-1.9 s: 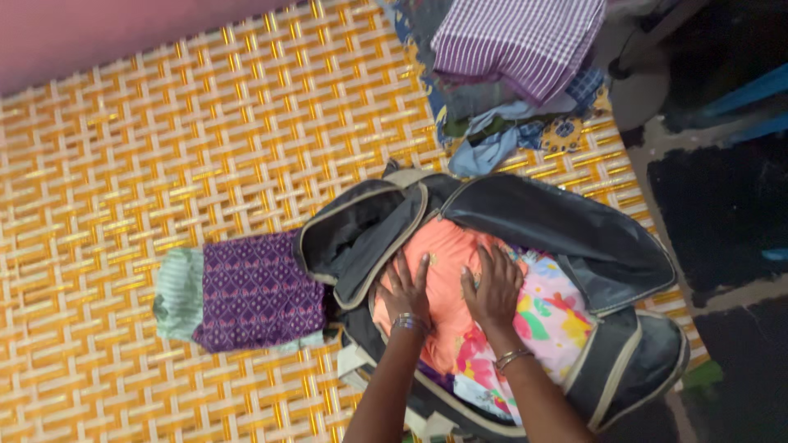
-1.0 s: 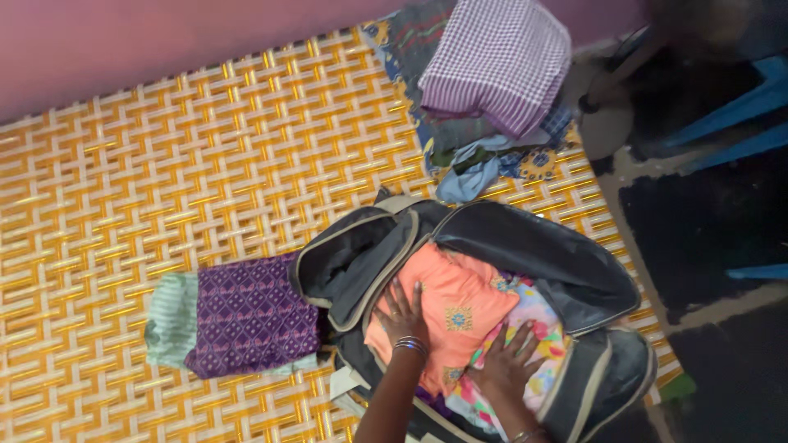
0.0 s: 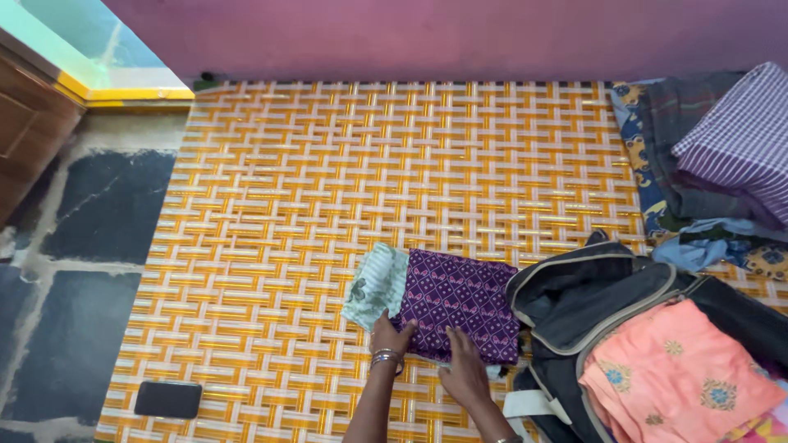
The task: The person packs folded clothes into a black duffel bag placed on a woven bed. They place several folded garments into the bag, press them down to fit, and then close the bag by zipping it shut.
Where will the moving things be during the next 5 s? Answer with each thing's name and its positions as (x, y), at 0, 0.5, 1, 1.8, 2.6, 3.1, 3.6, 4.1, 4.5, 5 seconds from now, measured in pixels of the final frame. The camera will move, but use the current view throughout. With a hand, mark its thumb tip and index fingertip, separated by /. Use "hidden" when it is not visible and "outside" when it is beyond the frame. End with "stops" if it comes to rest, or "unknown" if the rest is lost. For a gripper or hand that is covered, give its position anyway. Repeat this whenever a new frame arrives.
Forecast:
purple patterned folded garment: (459, 308) (456, 307) (462, 323) outside (753, 413) (763, 434) (720, 426) (695, 426) (766, 442) (723, 438)
black duffel bag: (659, 351) (659, 351) (659, 351) (659, 351) (656, 375) (673, 377) (686, 380) (680, 389) stops
left hand: (416, 325)/(384, 311) (430, 317)/(429, 322) (396, 318)/(421, 321) (669, 439)/(657, 421) outside/(774, 418) outside outside outside outside/(753, 411) outside/(732, 401)
right hand: (445, 370)/(453, 327) (468, 347)/(465, 365) (481, 334)/(486, 325) outside outside outside outside outside outside (772, 410)/outside

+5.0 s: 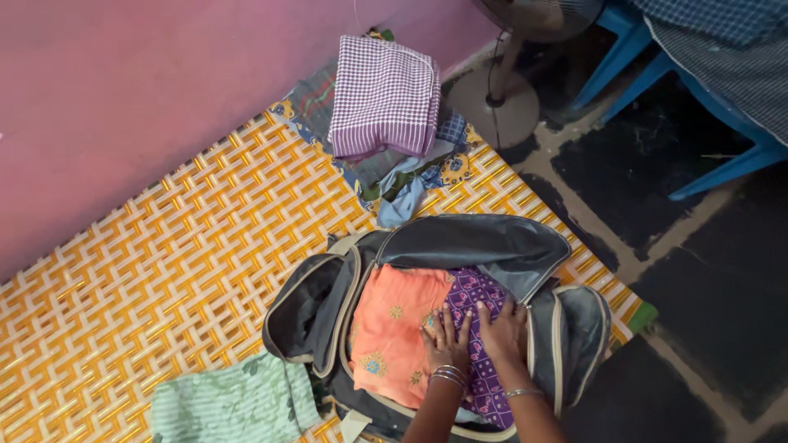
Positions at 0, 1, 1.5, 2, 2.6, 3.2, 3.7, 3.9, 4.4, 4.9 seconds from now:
light green striped folded garment: (234, 404) (234, 404) (234, 404) (234, 404) (234, 404) (234, 404) (210, 426) (205, 426) (213, 428) outside
left hand: (467, 388)/(466, 310) (420, 349)/(412, 299) (408, 324)/(409, 283) (398, 314)/(404, 274) (402, 320)/(407, 280) (417, 351)/(395, 311) (262, 441)/(248, 442) outside outside (214, 439)/(210, 429)
right hand: (480, 304)/(513, 294) (488, 292)/(511, 276) (488, 290)/(511, 272) (450, 320)/(469, 289) (428, 347)/(436, 314) (429, 355)/(435, 320) (288, 441)/(287, 414) outside/(253, 432) outside/(251, 433) outside/(250, 442)

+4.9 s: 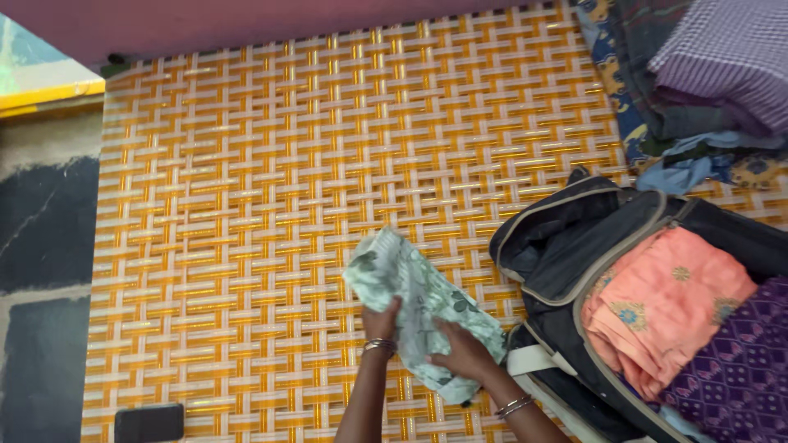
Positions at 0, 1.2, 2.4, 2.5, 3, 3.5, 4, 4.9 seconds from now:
light green striped folded garment: (421, 314) (691, 298) (692, 274) (691, 278) (638, 281) (636, 281) (667, 287) (631, 292)
black duffel bag: (653, 308) (653, 308) (680, 316) (679, 321) (683, 322) (690, 320) (712, 319) (718, 298)
left hand: (399, 297)/(386, 286) (633, 316)/(611, 305) (586, 345)/(576, 338) (583, 344)/(572, 336) (593, 354)/(584, 348) (603, 353)/(596, 348) (679, 311)/(728, 251) (673, 307)/(688, 241)
right hand: (429, 362)/(435, 317) (665, 267)/(709, 269) (642, 320)/(651, 282) (637, 324)/(648, 285) (583, 341)/(579, 314) (589, 341)/(591, 337) (747, 247)/(742, 243) (707, 203)/(705, 193)

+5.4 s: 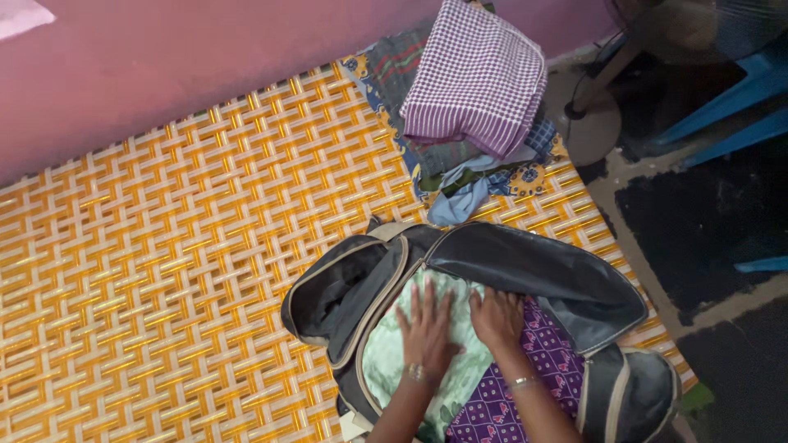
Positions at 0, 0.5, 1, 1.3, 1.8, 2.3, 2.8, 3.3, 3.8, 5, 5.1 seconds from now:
light green striped folded garment: (428, 345) (434, 344) (431, 348) (435, 349) (246, 414) stops
black duffel bag: (480, 338) (480, 338) (480, 338) (480, 338) (480, 338) (478, 355) (420, 369) (273, 394) (299, 379) stops
left hand: (464, 361)/(454, 289) (457, 335)/(448, 282) (414, 402)/(388, 321) (394, 368)/(389, 321) (411, 380)/(418, 322) (381, 334)/(364, 334) (278, 396)/(271, 380) outside (242, 442)/(225, 390) (252, 419)/(225, 347) (255, 419)/(226, 344)
right hand: (472, 295)/(487, 281) (451, 315)/(465, 290) (452, 318)/(464, 289) (454, 319)/(466, 290) (452, 345)/(480, 308) (575, 393)/(617, 390) (567, 396)/(581, 375) (341, 360)/(350, 343) (254, 399)/(260, 360) (296, 368)/(315, 337) (309, 364)/(324, 333)

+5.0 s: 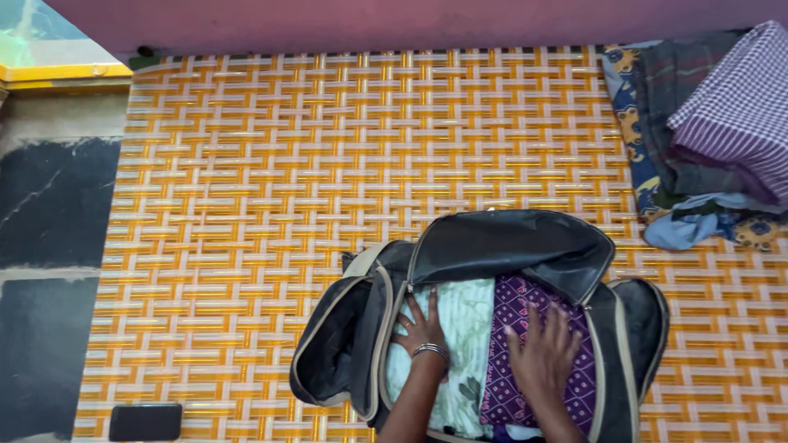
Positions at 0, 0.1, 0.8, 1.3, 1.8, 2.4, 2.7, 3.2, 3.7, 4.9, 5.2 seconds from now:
left hand: (445, 361)/(428, 285) (447, 363)/(429, 283) (446, 368)/(428, 287) (427, 345)/(428, 297) (449, 391)/(458, 337) (478, 406)/(458, 322) (474, 399)/(455, 314) (445, 340)/(450, 302) (453, 345)/(452, 308) (465, 362)/(450, 313) (460, 353)/(448, 305)
right hand: (507, 329)/(530, 306) (518, 330)/(540, 305) (515, 338)/(538, 313) (526, 372)/(531, 370) (538, 422)/(547, 417) (516, 419)/(529, 424) (497, 361)/(506, 377) (480, 331)/(481, 309) (433, 281)/(447, 275) (542, 336)/(549, 315) (585, 351)/(587, 335)

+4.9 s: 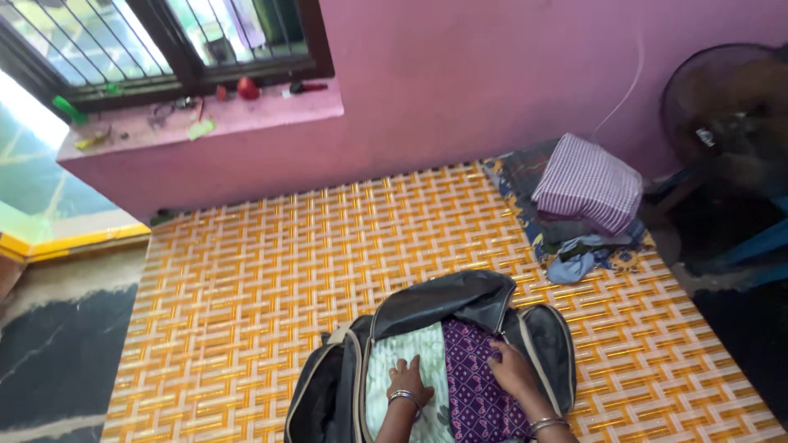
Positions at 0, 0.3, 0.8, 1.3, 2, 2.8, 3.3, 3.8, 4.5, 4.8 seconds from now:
left hand: (433, 392)/(417, 354) (428, 384)/(414, 346) (425, 386)/(417, 351) (414, 401)/(405, 367) outside/(407, 382) (417, 439)/(407, 382) (418, 421)/(410, 379) (429, 423)/(410, 385) (427, 425)/(415, 374) (425, 430)/(414, 376)
right hand: (489, 359)/(492, 343) (517, 359)/(518, 348) (484, 358)/(484, 346) (483, 380)/(487, 368) (469, 428)/(474, 386) outside/(482, 398) (474, 401)/(476, 380) (467, 367)/(468, 349) (429, 376)/(433, 340) (434, 385)/(433, 345)

